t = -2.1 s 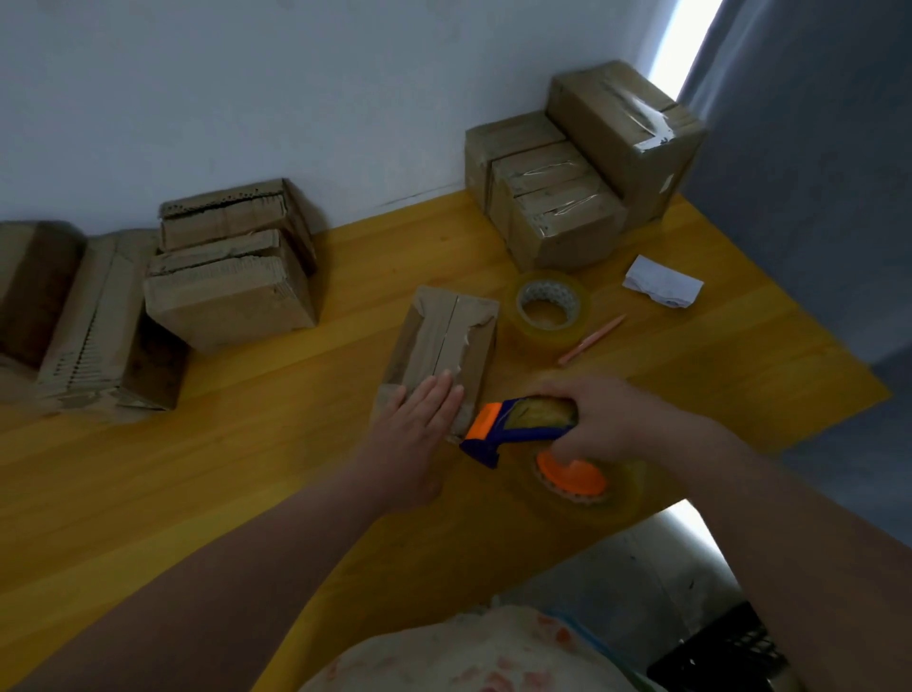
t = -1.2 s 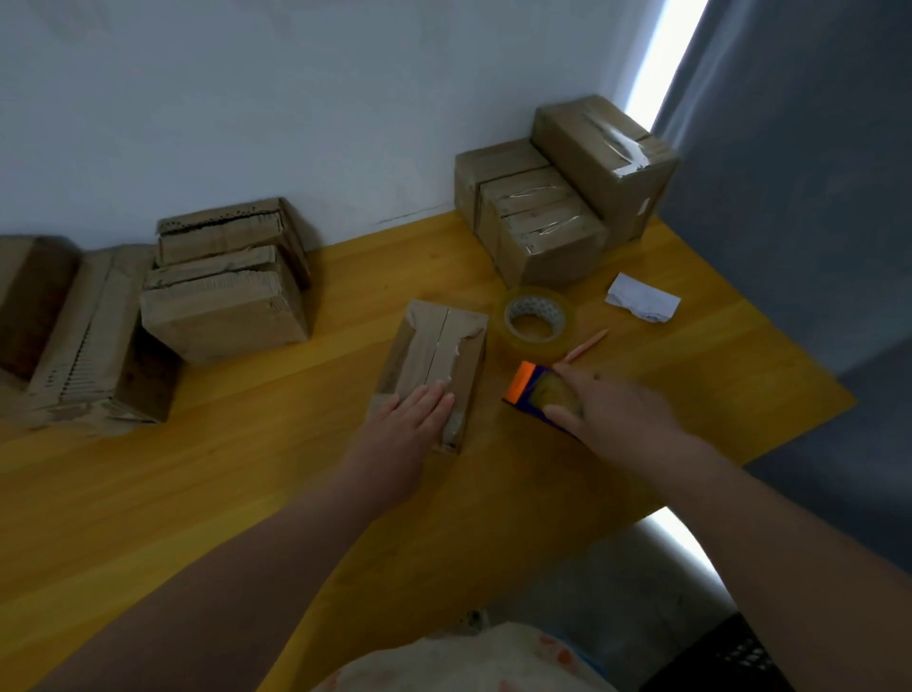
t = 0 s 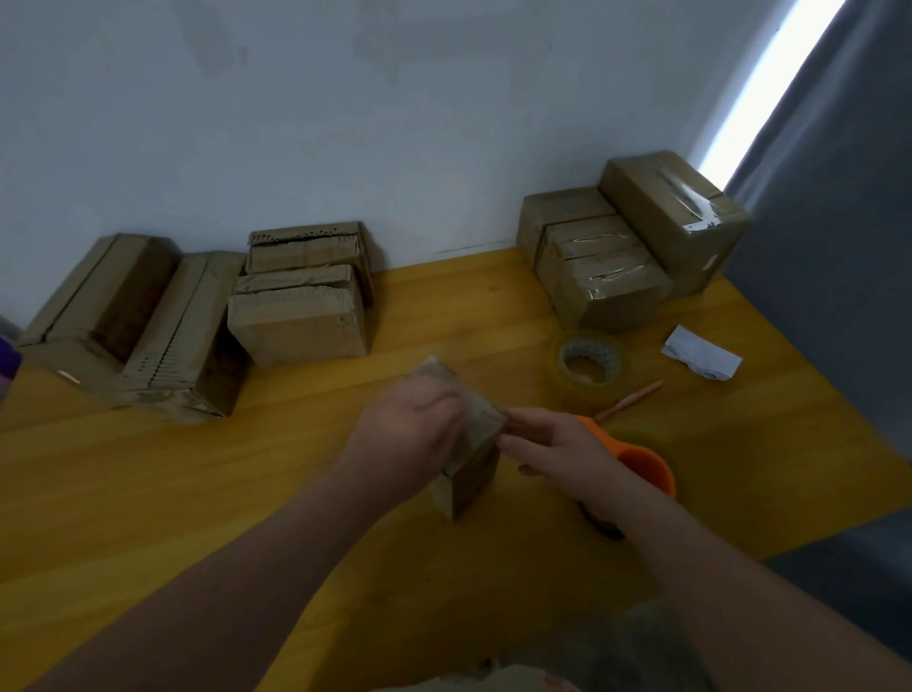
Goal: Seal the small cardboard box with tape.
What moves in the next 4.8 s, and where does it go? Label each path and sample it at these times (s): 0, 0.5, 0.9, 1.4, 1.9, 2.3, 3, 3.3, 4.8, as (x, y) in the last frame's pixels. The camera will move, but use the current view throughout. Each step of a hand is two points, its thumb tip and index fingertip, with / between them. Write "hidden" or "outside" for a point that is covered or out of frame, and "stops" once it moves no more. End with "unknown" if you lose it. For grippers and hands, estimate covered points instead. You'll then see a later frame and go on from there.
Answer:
small cardboard box with torn brown patches: (459, 439) (441, 430) (444, 430) (444, 428) (450, 431) (451, 431) (457, 431) (451, 429) (446, 434)
left hand: (463, 414)/(460, 406) (469, 477)/(481, 416) (468, 477)/(473, 421) (466, 464)/(470, 425) (428, 394)/(406, 338) (421, 394)/(433, 351) (444, 455)/(440, 386) (431, 455)/(424, 399) (424, 469)/(410, 411)
right hand: (498, 437)/(486, 406) (492, 427)/(479, 408) (481, 413)/(481, 405) (492, 379)/(507, 425) (443, 347)/(450, 356) (445, 346)/(450, 364) (445, 363)/(446, 361) (440, 391)/(430, 360) (471, 488)/(456, 374)

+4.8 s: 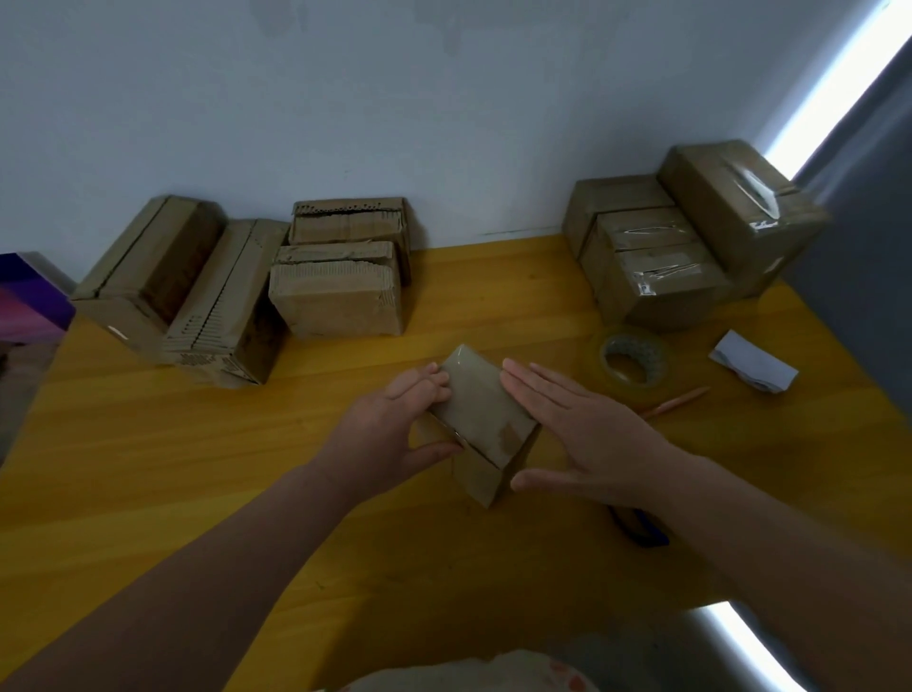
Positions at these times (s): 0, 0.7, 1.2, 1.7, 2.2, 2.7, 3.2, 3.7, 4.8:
small cardboard box with torn brown patches: (482, 424) (458, 408) (454, 402) (460, 423) (463, 397) (470, 383) stops
orange and blue tape dispenser: (641, 507) (641, 507) (641, 507) (661, 473) (659, 464) (613, 395) (569, 360) (554, 382) (517, 423)
left hand: (456, 457)/(445, 396) (468, 415)/(404, 321) (408, 393)/(409, 333) (462, 397)/(438, 356) (477, 458)/(485, 385) (498, 400)/(492, 353) (500, 392)/(506, 385) (489, 402)/(500, 395) (465, 411)/(460, 412)
right hand: (507, 482)/(498, 363) (520, 401)/(508, 348) (501, 385)/(513, 389) (581, 437)/(586, 438) (628, 476)/(634, 439) (600, 387)/(610, 366) (560, 320)/(558, 338) (521, 408)/(540, 337) (522, 464)/(508, 357)

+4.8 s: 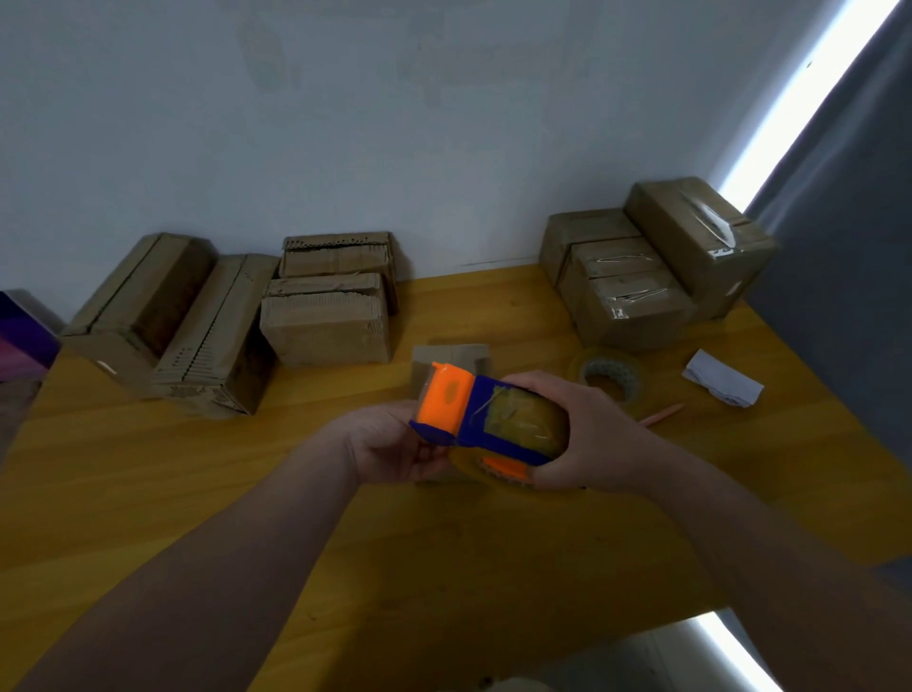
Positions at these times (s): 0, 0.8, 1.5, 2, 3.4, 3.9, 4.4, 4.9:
small cardboard box with torn brown patches: (450, 408) (450, 408) (450, 408) (450, 408) (465, 401) (469, 397) stops
orange and blue tape dispenser: (502, 425) (500, 395) (560, 440) (558, 446) (544, 458) (556, 449) (574, 451) (557, 462)
left hand: (455, 432)/(450, 433) (416, 369)/(419, 370) (411, 433)/(414, 454) (392, 434)/(393, 454) (457, 463)/(438, 396) (469, 496)/(466, 407) (468, 499)/(467, 411) (474, 466)/(476, 407)
right hand: (511, 480)/(493, 379) (503, 447)/(500, 348) (563, 470)/(533, 388) (563, 478)/(534, 399) (551, 491)/(533, 412) (558, 479)/(533, 399) (581, 477)/(547, 405) (570, 483)/(537, 419)

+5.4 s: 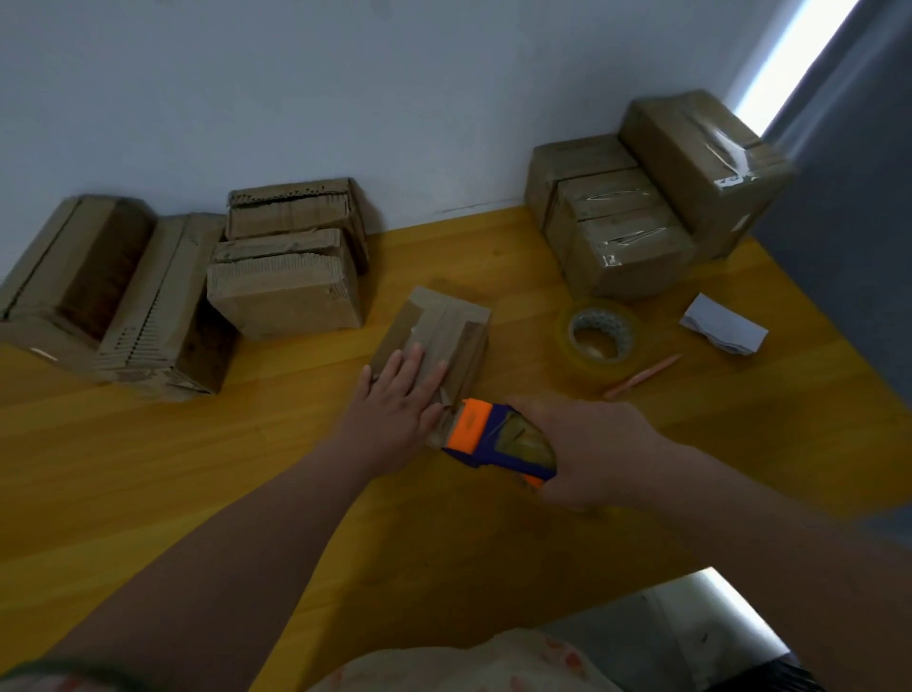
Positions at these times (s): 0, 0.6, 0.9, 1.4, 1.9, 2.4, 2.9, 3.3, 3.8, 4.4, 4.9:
small cardboard box with torn brown patches: (429, 361) (428, 361) (430, 360) (427, 365) (425, 358) (424, 442) (411, 437) (409, 437) (408, 435) (412, 435) (417, 431)
orange and blue tape dispenser: (510, 444) (516, 462) (511, 464) (534, 400) (562, 428) (555, 453) stops
left hand: (438, 401)/(441, 355) (439, 400)/(440, 353) (441, 400)/(442, 355) (434, 458)/(432, 367) (365, 427)/(382, 406) (426, 359)/(441, 360) (437, 445)/(434, 415) (441, 448)/(440, 407) (440, 447)/(439, 405) (414, 431)/(429, 406) (396, 401)/(373, 338)
right hand: (523, 473)/(492, 377) (515, 476)/(492, 406) (499, 473)/(494, 421) (512, 404)/(531, 351) (540, 435)/(532, 368) (476, 416)/(450, 378) (471, 423)/(462, 384) (456, 414)/(460, 402) (455, 392)/(456, 399) (464, 336)/(464, 378) (401, 341)/(405, 357)

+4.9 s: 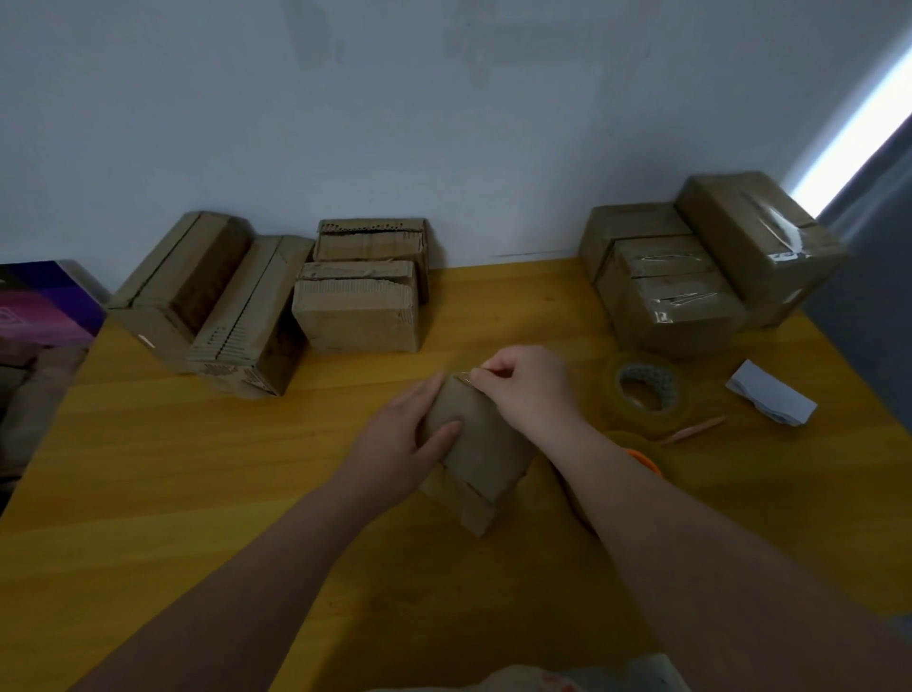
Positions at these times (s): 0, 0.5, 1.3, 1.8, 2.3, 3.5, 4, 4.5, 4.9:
small cardboard box with torn brown patches: (477, 451) (486, 450) (485, 452) (469, 453) (483, 456) (481, 466) (479, 408) (496, 344) (510, 326)
left hand: (461, 420)/(444, 362) (467, 419)/(469, 367) (470, 419)/(472, 377) (473, 457)/(451, 373) (480, 467)/(481, 362) (537, 407)/(463, 395) (479, 360)/(454, 347) (457, 342)/(449, 322) (445, 280)/(448, 263)
right hand: (470, 367)/(471, 382) (477, 371)/(482, 384) (510, 359)/(474, 380) (462, 421)/(457, 368) (487, 508)/(514, 381) (500, 498)/(556, 388) (498, 458)/(528, 366) (501, 407)/(497, 353) (492, 360)/(449, 324)

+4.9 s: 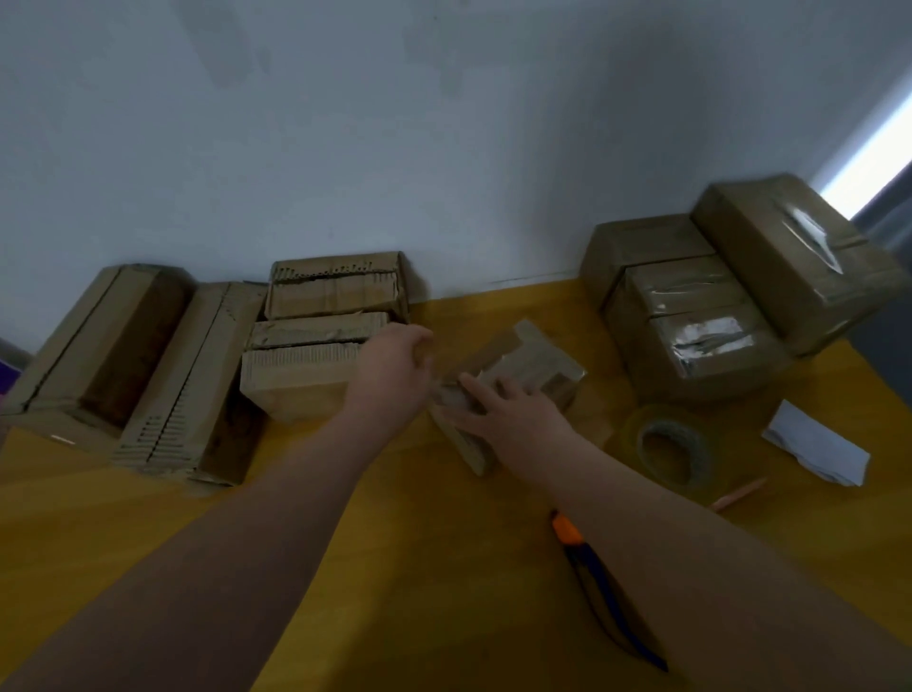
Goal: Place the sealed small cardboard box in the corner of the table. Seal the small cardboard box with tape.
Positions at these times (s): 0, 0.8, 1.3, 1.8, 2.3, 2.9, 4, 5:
small cardboard box with torn brown patches: (510, 394) (546, 286) (548, 295) stops
orange and blue tape dispenser: (620, 585) (620, 585) (620, 585) (630, 563) (631, 549) (538, 548) (540, 593) (499, 572)
small cardboard box with ribbed flaps: (316, 367) (319, 368) (375, 435) (434, 516) (464, 587) (476, 602) (469, 623) (469, 623)
left hand: (427, 349)/(429, 322) (410, 388)/(396, 310) (464, 459)/(461, 380) (477, 578)/(461, 447) (507, 664)/(478, 506) (511, 671)/(483, 522) (381, 522)/(386, 545) (383, 536)/(385, 562)
right hand: (490, 438)/(435, 396) (532, 317)/(495, 272) (503, 426)/(503, 378) (599, 596)/(617, 553) (672, 583)/(674, 563) (534, 653)/(570, 528) outside/(520, 547) (490, 628)/(451, 519)

